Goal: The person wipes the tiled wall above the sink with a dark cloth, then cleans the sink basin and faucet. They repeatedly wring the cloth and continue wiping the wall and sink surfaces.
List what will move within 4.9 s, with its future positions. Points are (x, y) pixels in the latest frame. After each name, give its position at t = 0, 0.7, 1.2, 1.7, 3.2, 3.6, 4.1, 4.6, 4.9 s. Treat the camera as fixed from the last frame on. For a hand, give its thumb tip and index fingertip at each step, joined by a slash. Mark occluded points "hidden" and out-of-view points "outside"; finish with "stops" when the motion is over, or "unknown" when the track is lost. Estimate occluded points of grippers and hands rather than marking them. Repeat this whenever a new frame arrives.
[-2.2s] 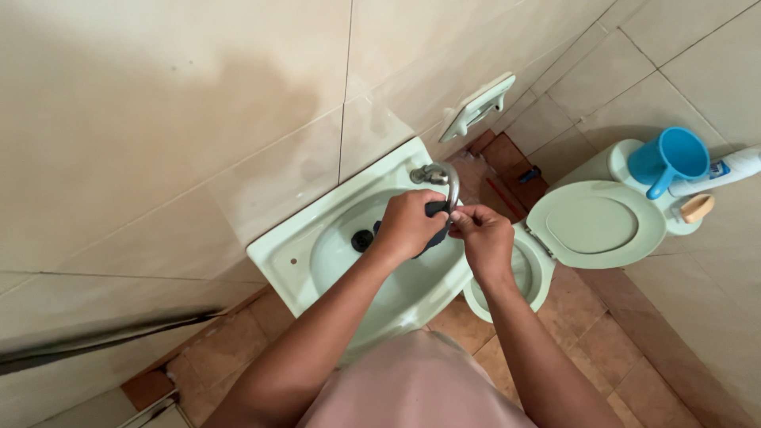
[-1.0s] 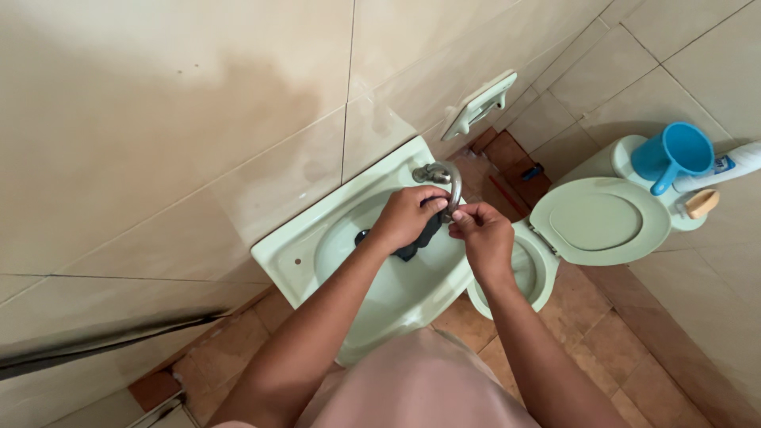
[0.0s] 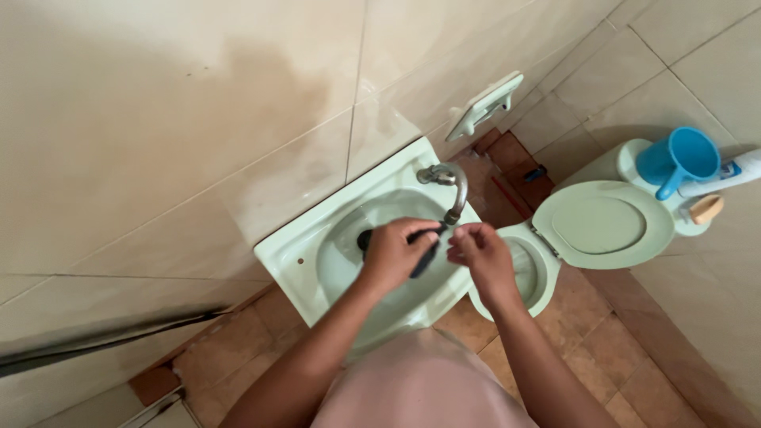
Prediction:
dark cloth: (426, 252) (451, 258) (451, 246) (452, 237) (466, 190) (437, 211) (438, 210) (443, 210) (435, 205)
curved chrome faucet spout: (460, 188) (460, 188) (460, 188) (460, 188) (455, 186) (461, 160) (465, 152) (476, 151) (473, 147)
left hand: (434, 236)/(437, 223) (439, 240)/(435, 228) (454, 218)/(453, 209) (447, 215)/(448, 205) (462, 199)/(437, 185) (453, 177)/(441, 164) (450, 170)/(442, 156) (458, 167)/(456, 149) (455, 166)/(453, 148)
right hand: (458, 231)/(456, 230) (475, 245)/(469, 247) (457, 224)/(461, 209) (464, 219)/(455, 227) (503, 163)/(496, 163) (440, 158)/(429, 167) (432, 152)/(423, 166) (441, 153)/(431, 167) (419, 145)/(417, 161)

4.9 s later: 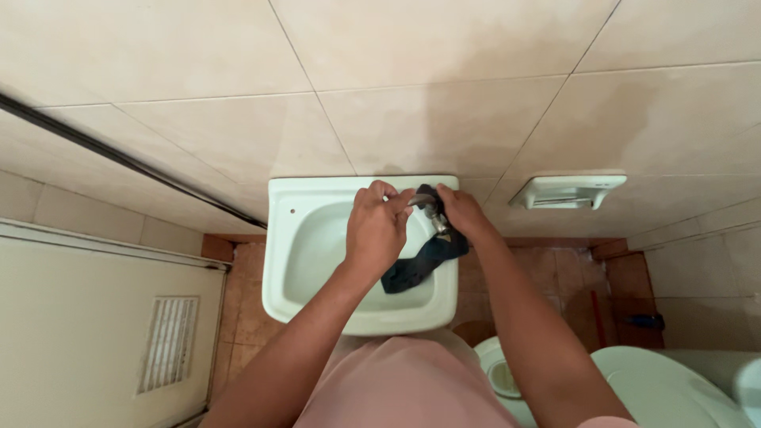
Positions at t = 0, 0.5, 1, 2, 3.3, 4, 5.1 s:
dark cloth: (430, 253) (426, 252) (426, 256) (402, 209) (361, 257) (432, 270) (421, 275)
curved chrome faucet spout: (416, 200) (412, 200) (412, 203) (400, 236) stops
left hand: (406, 212)/(413, 193) (401, 211)/(406, 194) (404, 214)/(407, 195) (394, 222)/(401, 200) (413, 232)/(407, 219) (413, 257)/(421, 241) (419, 226)/(425, 215)
right hand: (442, 187)/(443, 203) (447, 196)/(443, 207) (440, 243)/(448, 240) (437, 271)/(450, 249) (411, 286)/(426, 261) (458, 262)/(471, 254) (448, 239)/(450, 231)

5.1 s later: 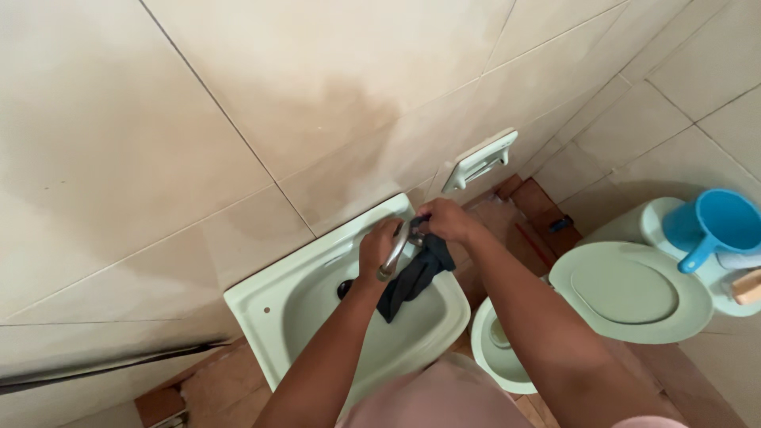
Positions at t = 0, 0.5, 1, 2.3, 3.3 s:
dark cloth: (421, 271) (420, 271) (404, 288) (330, 375) (309, 386)
left hand: (399, 230)/(398, 219) (400, 238)/(401, 222) (389, 280)/(383, 260) (336, 324)/(333, 320) (273, 330)/(278, 323)
right hand: (423, 230)/(420, 222) (432, 229)/(430, 221) (418, 274)/(416, 251) (342, 391)/(331, 376) (320, 404)/(320, 382)

